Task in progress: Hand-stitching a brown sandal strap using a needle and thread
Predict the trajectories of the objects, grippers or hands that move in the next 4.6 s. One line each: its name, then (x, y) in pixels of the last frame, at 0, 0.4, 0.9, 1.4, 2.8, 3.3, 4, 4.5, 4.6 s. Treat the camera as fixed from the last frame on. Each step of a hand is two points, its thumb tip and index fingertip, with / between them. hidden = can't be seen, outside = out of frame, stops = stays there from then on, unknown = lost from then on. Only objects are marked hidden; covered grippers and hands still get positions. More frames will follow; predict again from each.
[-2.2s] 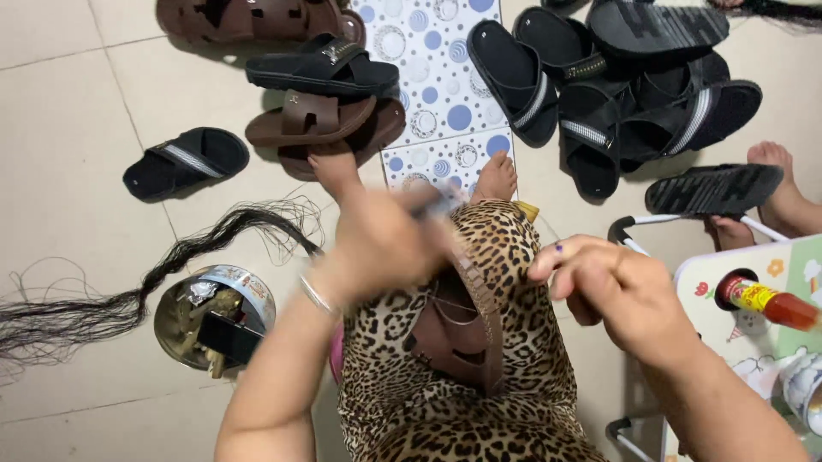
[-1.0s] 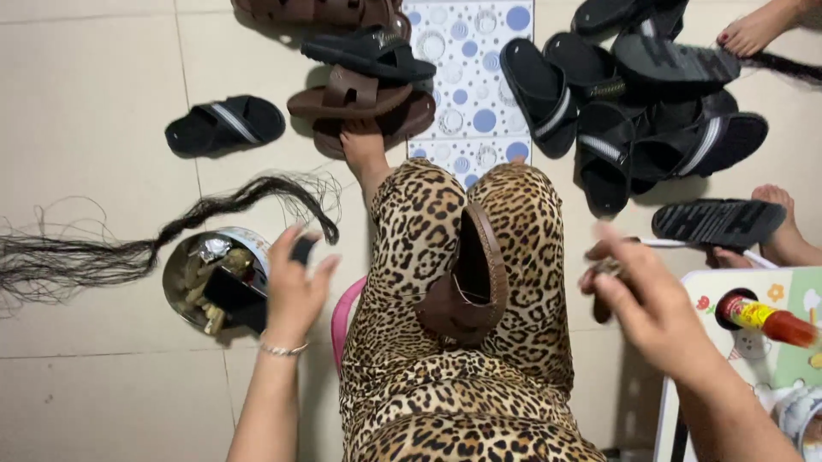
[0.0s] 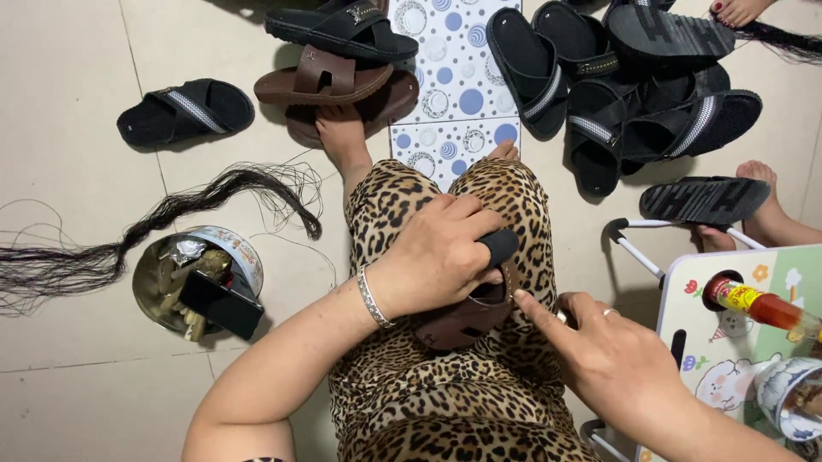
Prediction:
brown leather sandal: (470, 298) (469, 295) (471, 274) (471, 274) (471, 274) (471, 274) (471, 274) (457, 278) (457, 280)
stitching awl needle: (559, 314) (518, 301) (500, 301) (555, 321) hidden (574, 246) (552, 283) (500, 265) (493, 268)
strand of stitching thread: (485, 300) (485, 297) (469, 295) (517, 316) (466, 289) (465, 285) (460, 277) (471, 272) (471, 275)
left hand: (492, 273)/(483, 256) (498, 275)/(484, 260) (497, 363)/(512, 341) (478, 310)/(488, 287) (421, 329)/(429, 337) (253, 145)/(296, 179) (275, 215)/(251, 218) (481, 230)/(471, 230) (485, 229)/(475, 227)
right hand: (570, 343)/(526, 292) (516, 306)/(520, 288) (521, 313)/(526, 300) (590, 349)/(554, 301) (703, 240)/(725, 213) (562, 251)/(542, 299) (565, 312)/(518, 273) (539, 288)/(517, 247) (512, 285)/(518, 263)

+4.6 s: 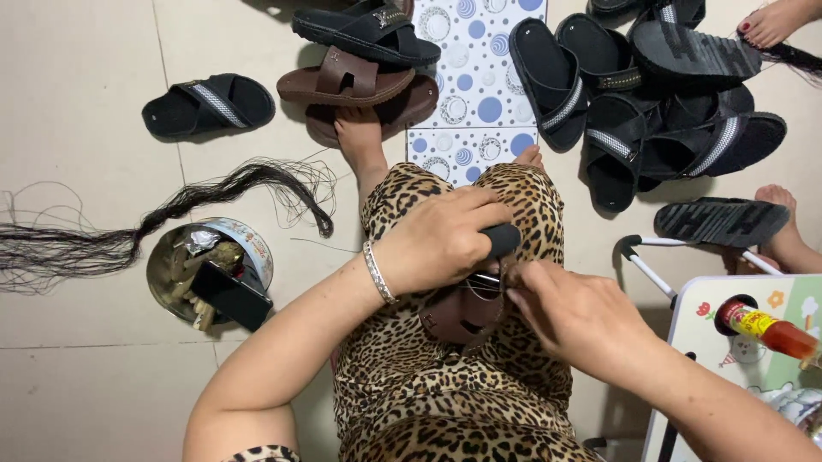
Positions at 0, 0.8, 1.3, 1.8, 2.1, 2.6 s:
brown leather sandal: (467, 293) (488, 285) (491, 288) (483, 299) stops
stitching awl needle: (503, 282) (505, 296) (588, 318) (666, 276) (669, 278) (582, 270)
strand of stitching thread: (483, 290) (489, 296) (532, 313) (579, 274) (580, 275) (478, 292)
left hand: (500, 244)/(490, 242) (472, 301)/(488, 278) (481, 283)/(500, 250) (460, 313)/(461, 312) (441, 312)/(468, 288) (364, 143)/(382, 153)
right hand: (522, 301)/(530, 279) (530, 314)/(528, 281) (563, 322)/(573, 353) (655, 252)/(649, 259) (655, 265)/(669, 235) (574, 255)/(557, 290)

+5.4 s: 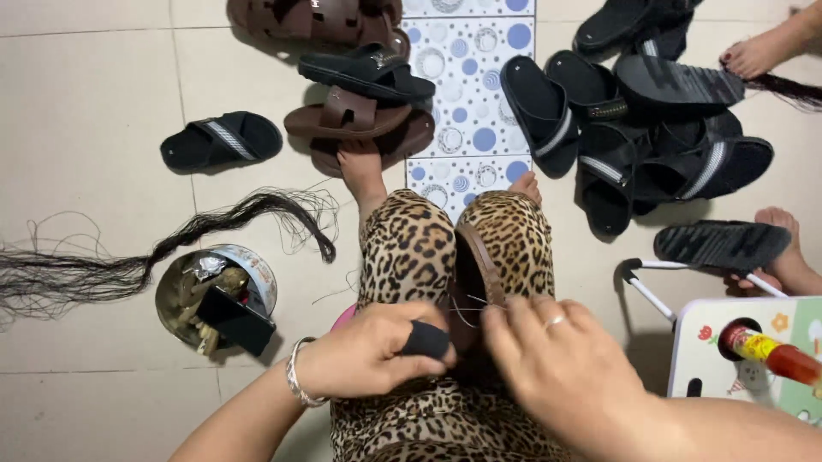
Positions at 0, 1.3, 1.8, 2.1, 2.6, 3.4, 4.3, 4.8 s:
brown leather sandal: (478, 293) (471, 285) (482, 285) (479, 296) (464, 296) (464, 296) (464, 296) (456, 295)
stitching awl needle: (485, 302) (545, 307) (512, 298) (602, 317) (541, 340) (566, 327) (559, 296) (520, 286)
strand of stitching thread: (462, 309) (472, 307) (490, 298) (523, 312) (477, 323) (465, 305) (474, 298) (472, 289)
left hand: (431, 365)/(437, 351) (467, 313)/(464, 286) (467, 304)/(488, 261) (464, 292)/(466, 273) (453, 304)/(455, 283) (260, 144)/(298, 165) (364, 220)/(355, 195) (485, 246)/(480, 243)
right hand: (510, 342)/(490, 295) (556, 328)/(510, 286) (546, 319)/(523, 272) (591, 334)/(567, 303) (527, 355)/(503, 334) (535, 323)/(521, 331) (572, 325)/(520, 287) (563, 316)/(523, 262)

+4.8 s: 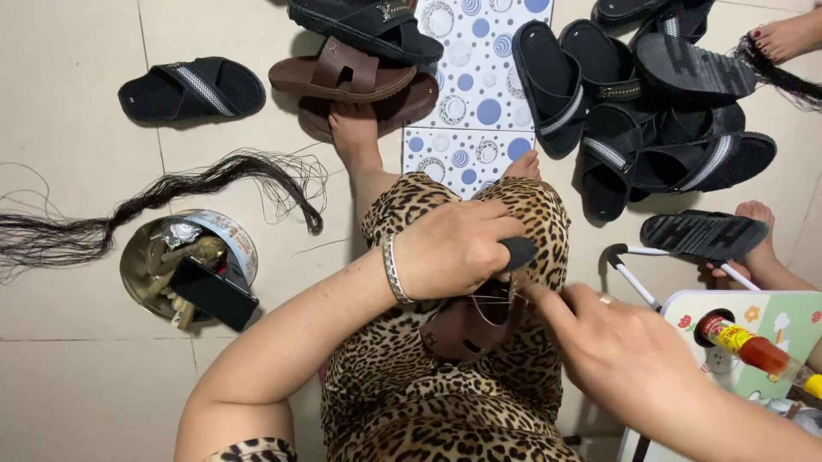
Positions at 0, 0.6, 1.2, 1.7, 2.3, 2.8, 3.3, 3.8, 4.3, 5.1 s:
brown leather sandal: (473, 312) (501, 297) (488, 311) (496, 313) (479, 318) (479, 318) (479, 318) (479, 318) (478, 324) (511, 311)
stitching awl needle: (533, 300) (533, 307) (534, 313) (595, 340) (583, 338) (573, 336) (649, 342) (573, 307) (521, 294) (551, 304)
strand of stitching thread: (488, 305) (493, 311) (498, 315) (537, 324) (572, 280) (494, 314) (576, 316) (454, 301) (491, 305) (518, 315)
left hand: (506, 260)/(501, 258) (503, 341)/(487, 341) (479, 307)/(492, 298) (506, 310)/(515, 261) (460, 306)/(459, 305) (377, 153)/(426, 167) (517, 358)/(482, 323) (431, 236)/(420, 192) (504, 268)/(503, 260) (487, 300)/(497, 291)
right hand: (574, 334)/(539, 277) (556, 329)/(557, 316) (542, 326)/(539, 291) (568, 338)/(551, 341) (670, 254)/(668, 260) (538, 341)/(530, 336) (606, 337)/(597, 321) (582, 338)/(535, 300) (560, 321)/(555, 291) (608, 334)/(588, 292)

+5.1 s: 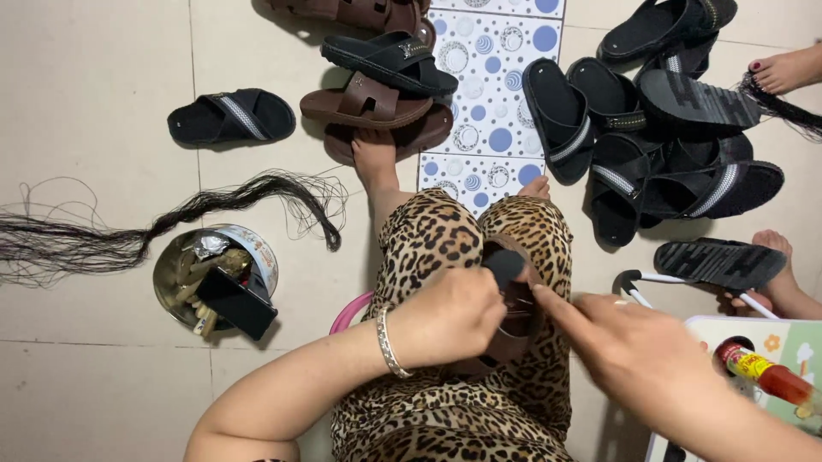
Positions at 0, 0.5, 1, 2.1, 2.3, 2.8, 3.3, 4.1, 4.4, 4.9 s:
brown leather sandal: (506, 308) (501, 303) (499, 295) (479, 316) (479, 316) (479, 316) (479, 316) (478, 316) (483, 313) (504, 303)
stitching awl needle: (546, 305) (566, 312) (539, 311) (589, 376) (533, 358) hidden hidden (570, 309) (565, 307) (525, 297)
strand of stitching thread: (514, 314) (505, 319) (506, 311) (536, 341) (514, 338) (491, 315) (489, 314) (487, 308) (495, 306) (513, 306)
left hand: (485, 299)/(494, 292) (493, 324)/(497, 290) (498, 323)/(492, 263) (482, 288)/(487, 280) (515, 343)/(520, 328) (448, 261)/(479, 261) (472, 247)/(467, 230) (493, 278)/(509, 256) (504, 269)/(500, 262) (501, 311)/(482, 315)
right hand: (600, 335)/(580, 293) (575, 339)/(535, 305) (565, 329)/(539, 292) (573, 362)/(574, 377) (524, 346)/(515, 330) (562, 313)/(556, 273) (581, 276)/(567, 314) (580, 339)/(535, 307) (594, 334)/(554, 286) (558, 317)/(558, 303)

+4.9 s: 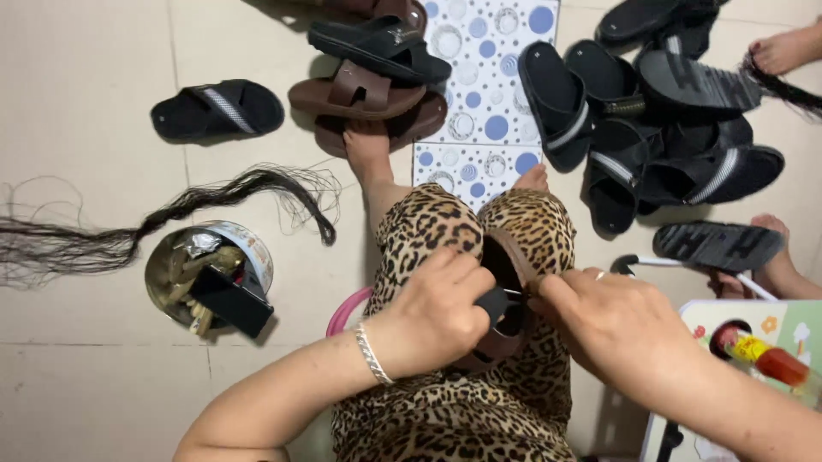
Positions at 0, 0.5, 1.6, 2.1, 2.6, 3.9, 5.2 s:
brown leather sandal: (501, 305) (505, 310) (477, 322) (477, 322) (477, 322) (524, 306) (509, 323)
stitching awl needle: (524, 294) (546, 301) hidden (585, 322) (611, 322) (586, 337) (619, 328)
strand of stitching thread: (511, 305) (510, 319) (539, 288) (482, 332) (543, 304) (508, 270) (529, 323)
left hand: (499, 311)/(479, 315) (487, 311)/(476, 319) (445, 318)/(423, 340) (334, 138)/(384, 136) (512, 323)/(491, 314) (293, 283)/(298, 293) (539, 293)/(553, 270)
right hand: (558, 313)/(558, 300) (582, 333)/(538, 279) (727, 207)/(730, 225) (544, 321)/(534, 330) (566, 308)/(552, 298) (570, 312)/(608, 284) (619, 358)/(577, 307)

